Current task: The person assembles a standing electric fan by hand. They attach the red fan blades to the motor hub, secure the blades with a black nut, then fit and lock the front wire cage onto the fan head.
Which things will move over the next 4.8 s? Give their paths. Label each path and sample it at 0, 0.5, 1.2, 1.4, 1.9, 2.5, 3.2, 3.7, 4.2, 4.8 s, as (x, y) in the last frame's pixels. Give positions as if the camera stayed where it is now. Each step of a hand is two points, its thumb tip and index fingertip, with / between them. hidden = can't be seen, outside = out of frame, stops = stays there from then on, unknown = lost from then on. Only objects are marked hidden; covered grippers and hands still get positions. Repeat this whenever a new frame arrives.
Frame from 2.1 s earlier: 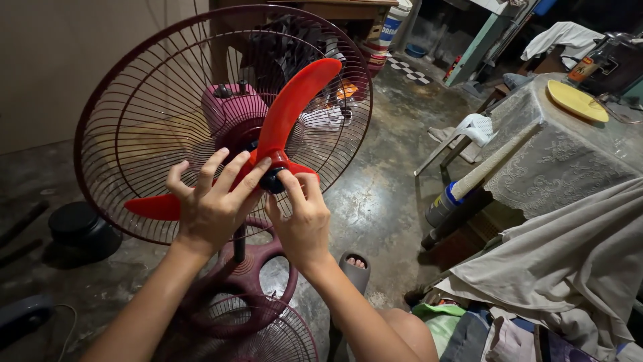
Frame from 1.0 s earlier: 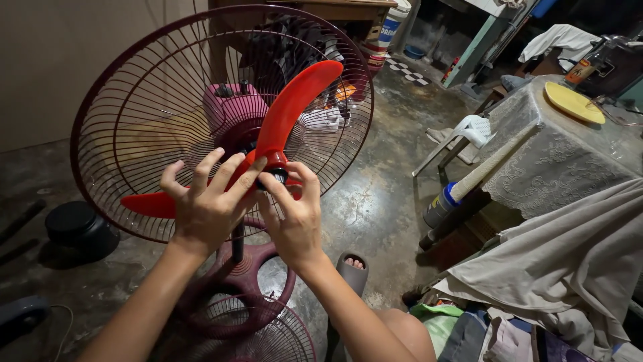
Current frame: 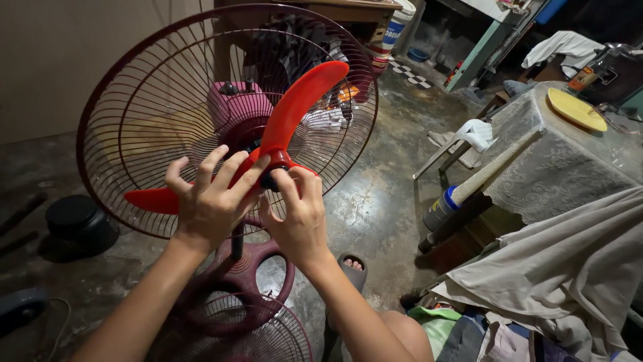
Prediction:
left hand: (262, 187)/(263, 159) (260, 186)/(261, 156) (259, 188)/(261, 156) (259, 205)/(268, 166) (198, 214)/(197, 161) (200, 213)/(195, 166) stops
right hand: (268, 197)/(278, 171) (267, 190)/(285, 170) (263, 189)/(277, 166) (270, 184)/(283, 167) (267, 183)/(282, 165) (271, 185)/(286, 160) (271, 182)/(287, 169) (269, 184)/(286, 167) (272, 179)/(285, 172) (266, 179)/(283, 172)

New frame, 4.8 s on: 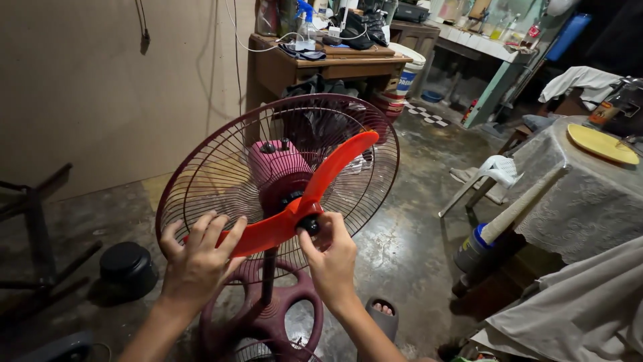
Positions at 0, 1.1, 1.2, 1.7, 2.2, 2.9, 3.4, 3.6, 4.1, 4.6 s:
maroon front wire cage with red logo: (276, 353) (276, 353) (276, 353) (276, 353) (276, 353) (276, 353) (276, 353) (276, 353) (276, 353) outside
left hand: (245, 260)/(243, 222) (240, 265)/(238, 225) (240, 264)/(239, 225) (240, 264)/(238, 227) (238, 264)/(236, 226) (239, 262)/(239, 223) (237, 260)/(237, 223) (236, 260)/(236, 222) (242, 268)/(239, 221) (184, 251)/(182, 228)
right hand: (303, 229)/(317, 222) (296, 238)/(317, 223) (300, 233)/(316, 229) (303, 233)/(321, 238) (304, 236)/(317, 235) (304, 231)/(309, 237) (302, 237)/(311, 228) (300, 237)/(311, 228) (305, 248)/(319, 256) outside

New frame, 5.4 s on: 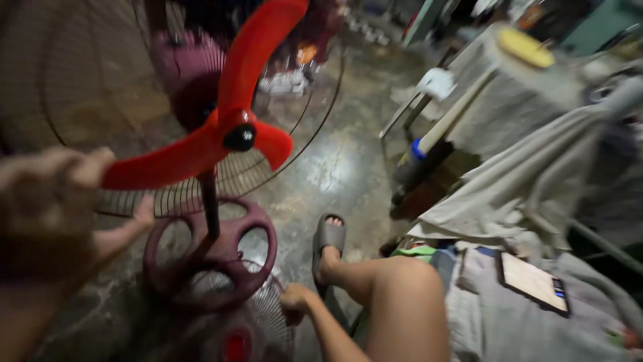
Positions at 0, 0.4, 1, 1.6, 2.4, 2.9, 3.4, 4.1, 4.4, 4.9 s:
maroon front wire cage with red logo: (237, 337) (240, 333) (298, 340) (291, 259) (255, 224) (237, 149) (202, 125) (221, 164) (219, 170) (231, 176)
left hand: (127, 205)/(90, 168) outside/(214, 326) outside (240, 222)/(192, 240) outside outside/(40, 215) outside/(48, 230) outside outside outside
right hand: (283, 305)/(283, 312) (308, 277)/(307, 283) (361, 221)/(375, 251) (364, 193)/(351, 195) (381, 129)/(373, 143) (381, 105)/(371, 114) (338, 174)/(320, 188) (377, 132)/(351, 130) (386, 93)/(356, 106) (387, 86)/(367, 99)

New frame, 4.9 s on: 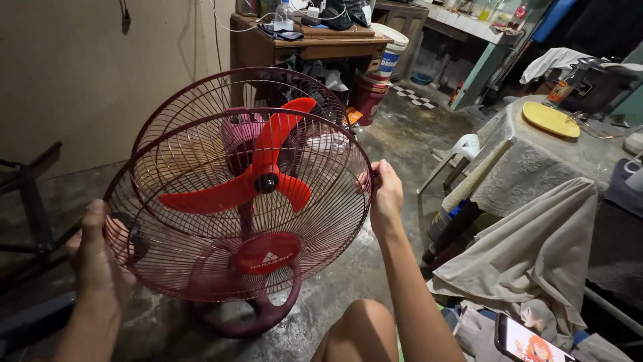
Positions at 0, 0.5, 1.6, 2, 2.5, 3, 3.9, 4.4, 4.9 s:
maroon front wire cage with red logo: (246, 213) (249, 212) (256, 172) (260, 173) (262, 180) (260, 182) (262, 172) (264, 166) (267, 166)
left hand: (101, 205)/(111, 226) (97, 206)/(114, 231) (112, 206)/(115, 201) (128, 204)/(129, 197) (128, 202)/(127, 193) (127, 204)/(124, 193) (145, 192)/(139, 184) (134, 183)/(111, 175) (131, 180)/(121, 172)
right hand: (384, 163)/(368, 171) (393, 165)/(376, 173) (379, 131)/(363, 140) (372, 129)/(356, 136) (367, 144)/(352, 146) (363, 144)/(348, 147) (365, 141)/(359, 147) (368, 141)/(363, 146) (370, 144)/(366, 147)

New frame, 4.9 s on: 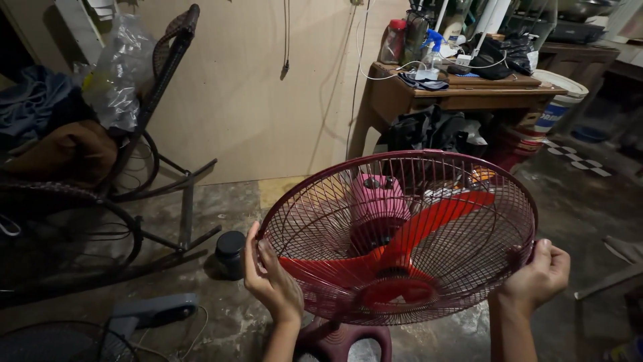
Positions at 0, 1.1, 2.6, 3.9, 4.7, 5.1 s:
maroon front wire cage with red logo: (398, 246) (378, 241) (372, 238) (381, 234) (387, 230) (394, 250)
left hand: (262, 239)/(255, 224) (297, 300)/(305, 306) (254, 268)/(245, 256) (265, 265)/(251, 254) (309, 215)/(278, 164) (425, 236)/(412, 133)
right hand: (547, 241)/(539, 244) (445, 292)/(437, 279) (533, 225)/(516, 224) (535, 224)/(522, 221) (418, 304)/(402, 290) (416, 294)/(406, 275)

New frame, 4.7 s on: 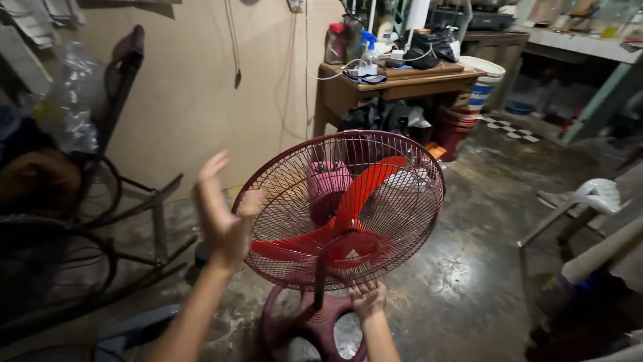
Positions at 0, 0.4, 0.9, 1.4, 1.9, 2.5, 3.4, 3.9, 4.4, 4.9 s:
maroon front wire cage with red logo: (342, 216) (335, 221) (336, 221) (335, 215) (333, 214) (339, 214) (341, 212) (336, 215) (326, 205) (330, 205)
left hand: (257, 200)/(226, 164) (352, 202)/(327, 124) (355, 201)/(330, 131) (355, 197)/(333, 128) (353, 200)/(327, 132) (239, 205)/(221, 185) (282, 295)/(289, 282) (285, 287)/(296, 276) (234, 257)/(252, 252) (215, 198)/(227, 203)
right hand: (379, 278)/(365, 269) (374, 267)/(364, 253) (385, 265)/(377, 248) (381, 261)/(373, 249) (397, 261)/(385, 249) (451, 223)/(441, 224) (440, 152)/(433, 161) (439, 152)/(428, 162) (465, 171)/(445, 168) (449, 190)/(430, 193)

